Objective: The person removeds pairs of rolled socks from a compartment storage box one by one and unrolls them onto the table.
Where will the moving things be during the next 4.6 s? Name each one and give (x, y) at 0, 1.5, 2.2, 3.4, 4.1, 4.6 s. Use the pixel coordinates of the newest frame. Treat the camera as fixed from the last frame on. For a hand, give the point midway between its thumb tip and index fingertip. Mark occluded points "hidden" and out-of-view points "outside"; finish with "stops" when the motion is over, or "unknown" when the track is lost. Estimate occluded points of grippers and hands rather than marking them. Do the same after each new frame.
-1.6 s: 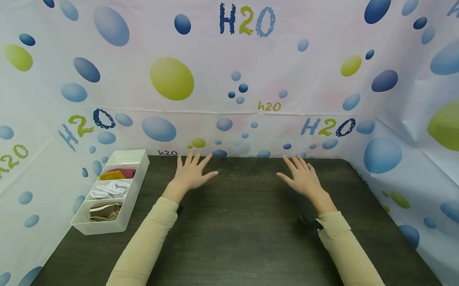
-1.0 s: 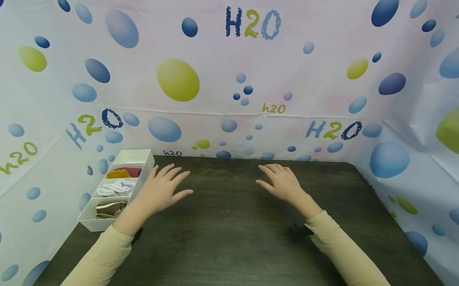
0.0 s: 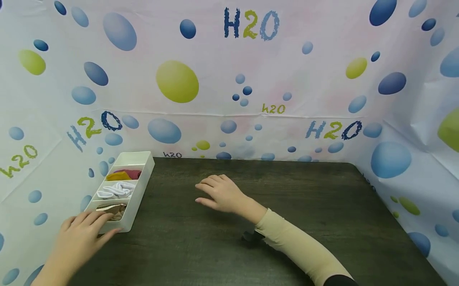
brown striped sock: (113, 211) (113, 211) (108, 211) (107, 208) (108, 197) (116, 193)
brown striped sock: (113, 211) (113, 211) (108, 211) (107, 208) (108, 197) (116, 193)
left hand: (113, 225) (97, 225) (97, 225) (96, 223) (95, 223) (101, 218)
right hand: (195, 195) (120, 214) (117, 217) (119, 208) (120, 196) (131, 192)

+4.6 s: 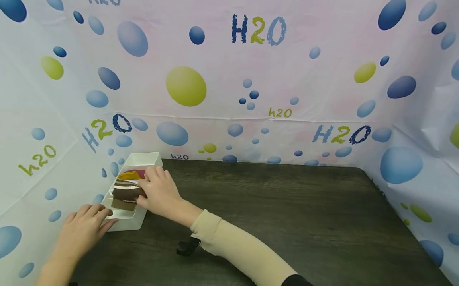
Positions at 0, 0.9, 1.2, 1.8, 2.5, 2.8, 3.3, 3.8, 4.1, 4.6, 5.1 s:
brown striped sock: (126, 193) (180, 203) (199, 205) (241, 213) (260, 211) (259, 210) (262, 208) (261, 207) (261, 207) (258, 211) (260, 214)
brown striped sock: (126, 193) (180, 203) (199, 205) (241, 213) (260, 208) (260, 207) (262, 204) (261, 203) (261, 202) hidden hidden
left hand: (111, 217) (130, 209) (146, 206) (196, 203) (232, 211) (244, 214) (254, 223) (257, 233) (258, 239) (259, 241) (260, 243)
right hand: (140, 193) (192, 201) (212, 203) (256, 210) (271, 203) (270, 201) (272, 200) (272, 198) (270, 197) (259, 204) (260, 208)

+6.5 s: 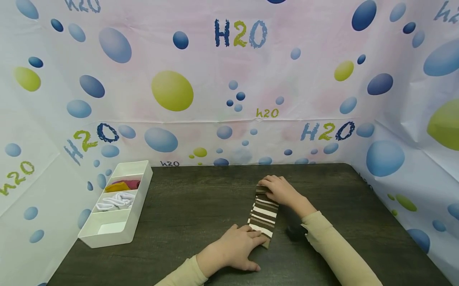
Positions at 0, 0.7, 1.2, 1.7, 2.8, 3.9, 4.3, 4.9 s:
brown striped sock: (264, 214) (265, 209) (267, 207) (266, 204) (266, 204) (266, 205) (269, 202) (285, 205)
right hand: (261, 189) (262, 184) (263, 179) (264, 175) (264, 175) (269, 183) (288, 191) (318, 220)

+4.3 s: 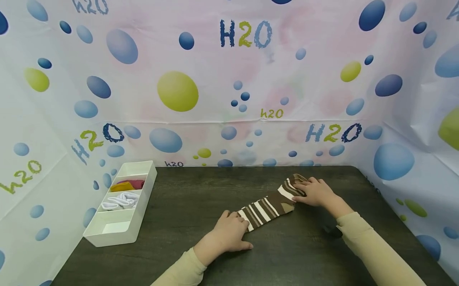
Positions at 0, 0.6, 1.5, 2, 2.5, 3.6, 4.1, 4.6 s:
brown striped sock: (273, 204) (289, 207) (306, 206) (316, 207) (325, 210) (337, 208) stops
left hand: (250, 241) (258, 205) (278, 193) (296, 188) (311, 189) (329, 188) unknown
right hand: (293, 193) (323, 224) (344, 239) (350, 252) (344, 262) (350, 258) (353, 252) (363, 246)

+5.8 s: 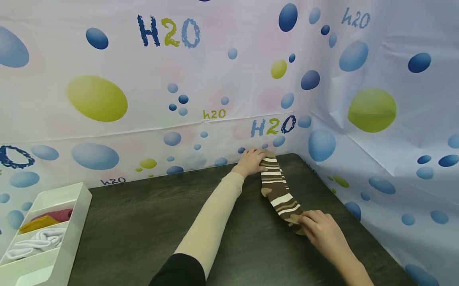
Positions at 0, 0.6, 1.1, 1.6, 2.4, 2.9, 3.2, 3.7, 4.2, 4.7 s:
brown striped sock: (277, 191) (256, 203) (252, 204) (255, 206) (242, 211) stops
left hand: (267, 163) (250, 171) (245, 176) (246, 179) (236, 168) (199, 186) (164, 213) (88, 257) (38, 273) (42, 277)
right hand: (299, 225) (278, 234) (273, 240) (278, 246) (280, 227) (259, 211) (227, 215) (179, 238) (144, 240) (105, 247)

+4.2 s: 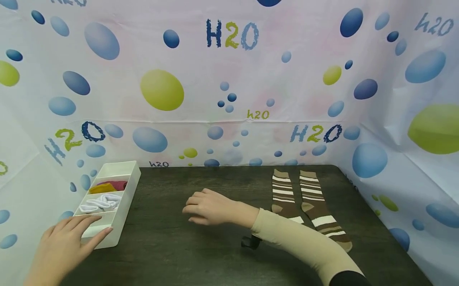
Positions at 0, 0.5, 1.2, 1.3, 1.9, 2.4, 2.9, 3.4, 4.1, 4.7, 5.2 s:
rolled white socks: (100, 203) (100, 203) (100, 203) (100, 203) (100, 203) (96, 202) (95, 202) (96, 203) (91, 197) (99, 198) (109, 194)
right hand: (186, 218) (154, 218) (120, 213) (116, 211) (107, 205) (100, 206) (101, 204) (104, 206) (96, 198) (105, 193) (112, 199)

